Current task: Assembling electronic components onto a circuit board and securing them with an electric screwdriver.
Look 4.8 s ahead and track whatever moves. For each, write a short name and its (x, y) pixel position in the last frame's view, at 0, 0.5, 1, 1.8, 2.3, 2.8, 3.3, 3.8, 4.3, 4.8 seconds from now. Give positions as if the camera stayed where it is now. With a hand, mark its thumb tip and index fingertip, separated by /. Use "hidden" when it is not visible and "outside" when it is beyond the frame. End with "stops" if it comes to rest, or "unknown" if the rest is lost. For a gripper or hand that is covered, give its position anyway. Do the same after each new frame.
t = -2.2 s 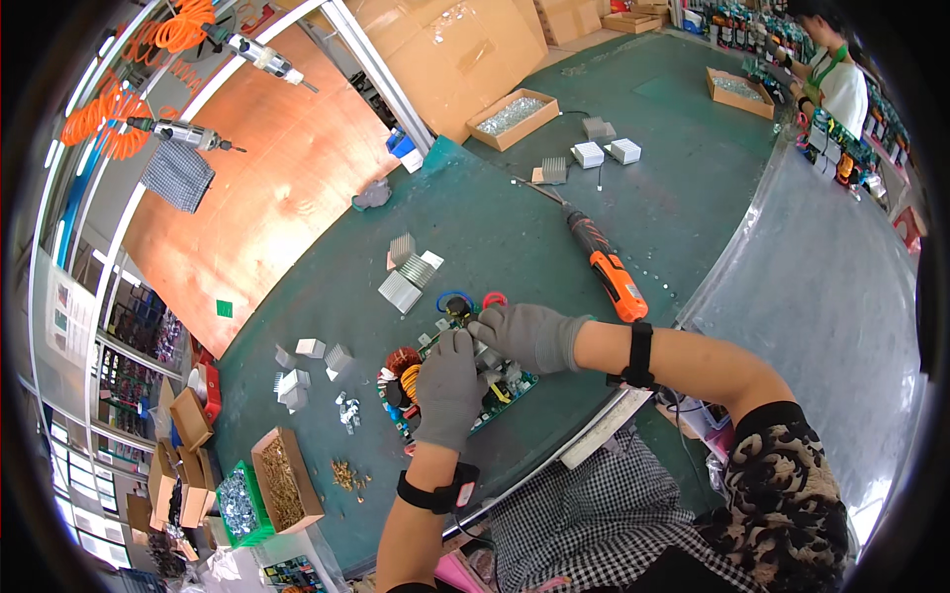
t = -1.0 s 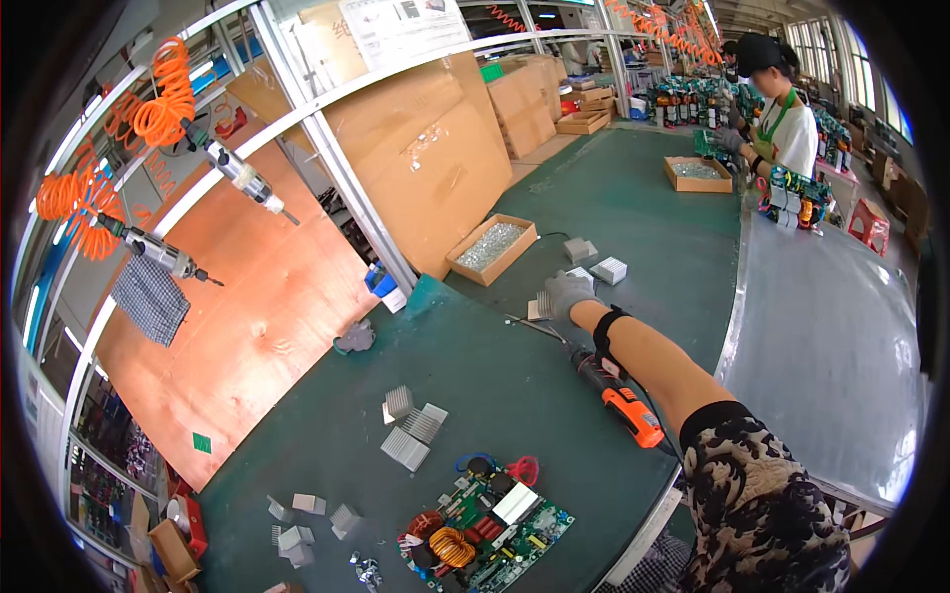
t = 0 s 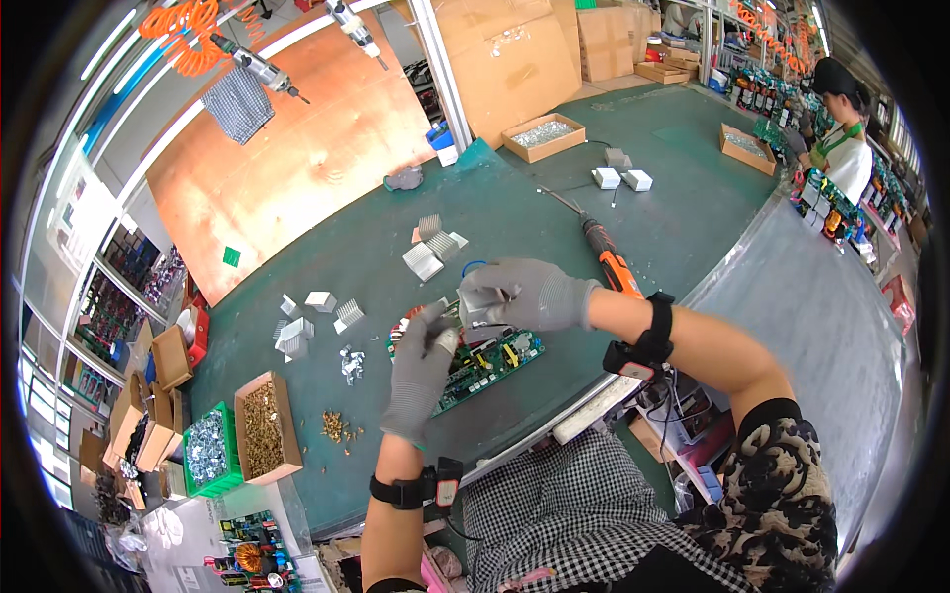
orange and black electric screwdriver: (609, 258) (609, 258) (609, 258) (609, 258) (609, 258) (606, 259) (625, 384) (616, 440) (575, 488) (577, 483)
aluminium heatsink with black wire: (481, 311) (462, 323) (466, 328) (467, 330) (466, 336) (473, 326) stops
left hand: (446, 330)/(441, 304) (446, 327)/(439, 308) (463, 343)/(451, 310) (472, 362)/(456, 321) (470, 351)/(458, 320) (448, 409)/(411, 379) (354, 450)/(337, 434) (312, 413)/(309, 409) (459, 397)/(468, 397) (468, 395)/(479, 400)
right hand: (493, 319)/(469, 294) (481, 331)/(458, 317) (482, 340)/(467, 318) (490, 337)/(476, 320) (484, 335)/(474, 317) (614, 287)/(616, 246) (653, 409)/(640, 373) (637, 465)/(614, 465) (588, 537)/(592, 518) (595, 531)/(592, 519)

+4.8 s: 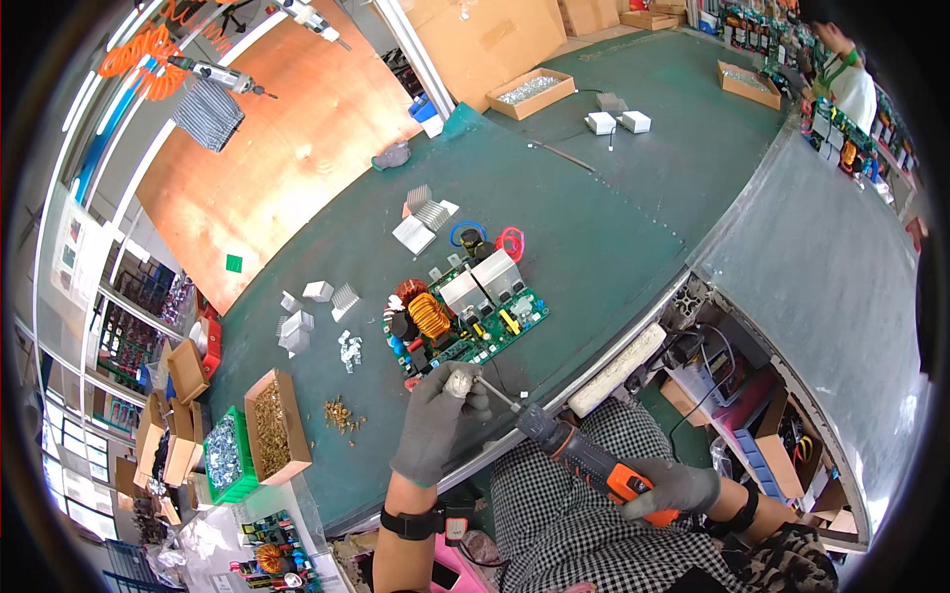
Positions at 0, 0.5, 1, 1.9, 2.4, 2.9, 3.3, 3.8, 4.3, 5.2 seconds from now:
orange and black electric screwdriver: (597, 463) (594, 454) (581, 460) (586, 461) (587, 452) (577, 437) (568, 423) (560, 425) stops
small brass screw: (478, 378) (485, 377) (464, 391) (454, 375) (476, 360) (478, 337) (480, 319) stops
small silver metal clip: hidden hidden hidden (450, 369) (472, 359) (475, 334) (478, 317) stops
left hand: (464, 371)/(479, 376) (375, 394)/(374, 392) (365, 356)/(360, 353) (439, 366)/(456, 362) (466, 353)/(470, 350) (450, 310)/(454, 279) (455, 311)/(454, 279) stops
right hand: (618, 517)/(617, 501) (618, 509)/(619, 487) (603, 511)/(611, 487) (615, 514)/(610, 498) (599, 509)/(604, 481) unknown

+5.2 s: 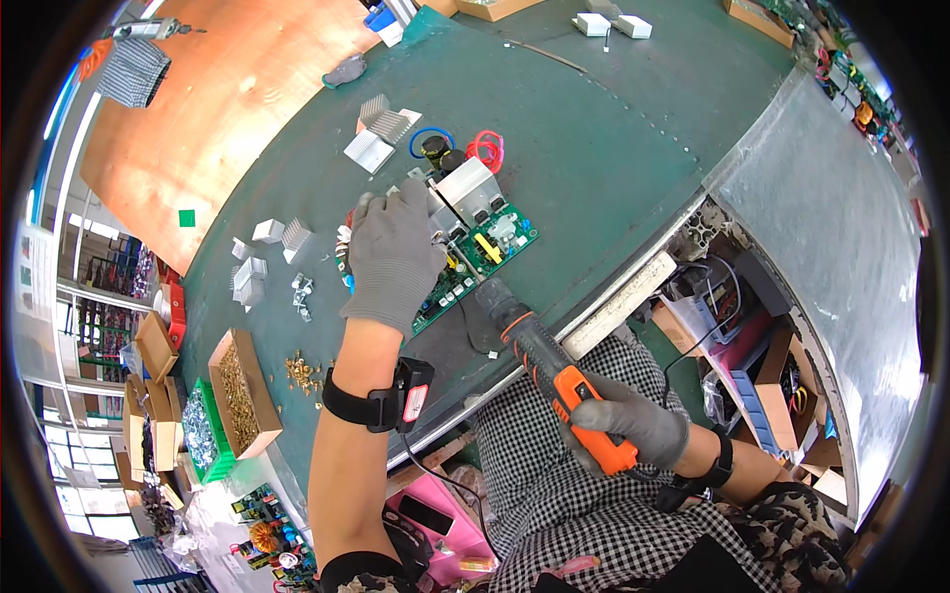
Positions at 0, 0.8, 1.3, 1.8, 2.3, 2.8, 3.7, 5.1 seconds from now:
orange and black electric screwdriver: (555, 374) (587, 387) (584, 408) (586, 408) (608, 374) (596, 353) (587, 353) (590, 346)
small silver metal clip: hidden hidden (423, 297) (437, 296) (490, 241) (490, 217) stops
left hand: (428, 240)/(418, 207) (315, 302)/(309, 299) (404, 292)/(414, 274) (428, 291)/(434, 276) (444, 204)/(439, 182) (456, 206)/(450, 166) (448, 207)/(443, 169) (455, 198)/(444, 174)
right hand: (582, 406)/(564, 420) (615, 443)/(608, 426) (618, 484)/(598, 431) (619, 486)/(600, 435) (620, 443)/(611, 404) (610, 407)/(600, 389) (592, 406)/(585, 384) (600, 409)/(596, 369)

